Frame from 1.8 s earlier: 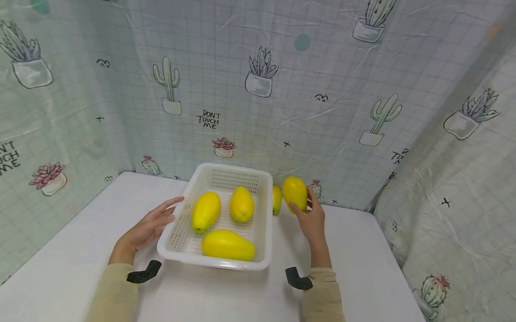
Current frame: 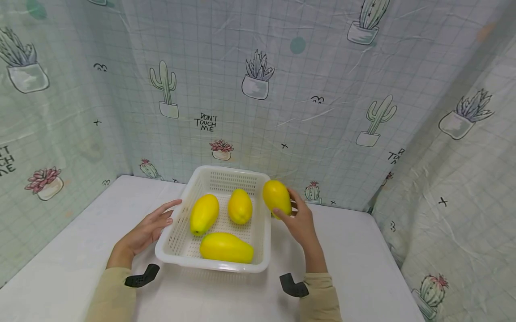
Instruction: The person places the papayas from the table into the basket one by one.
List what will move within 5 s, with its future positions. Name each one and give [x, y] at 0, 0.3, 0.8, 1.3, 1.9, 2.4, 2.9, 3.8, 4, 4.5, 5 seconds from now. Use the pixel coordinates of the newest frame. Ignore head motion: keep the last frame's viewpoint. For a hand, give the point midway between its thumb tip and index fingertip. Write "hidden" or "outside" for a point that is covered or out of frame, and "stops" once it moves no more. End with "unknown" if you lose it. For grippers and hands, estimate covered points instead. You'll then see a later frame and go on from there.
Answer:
yellow papaya: [277, 198] [273, 200] [268, 203] [265, 205] [262, 207] [238, 231] stops
right hand: [279, 198] [275, 199] [268, 203] [265, 206] [264, 207] [266, 210] [273, 208] [278, 206] stops

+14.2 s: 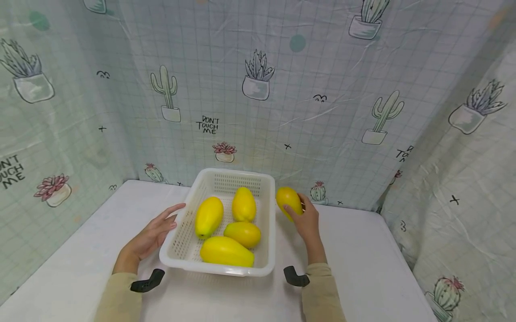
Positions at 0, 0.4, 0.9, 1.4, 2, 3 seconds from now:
yellow papaya: [289, 202] [288, 201] [284, 200] [278, 198] [274, 197] [257, 208]

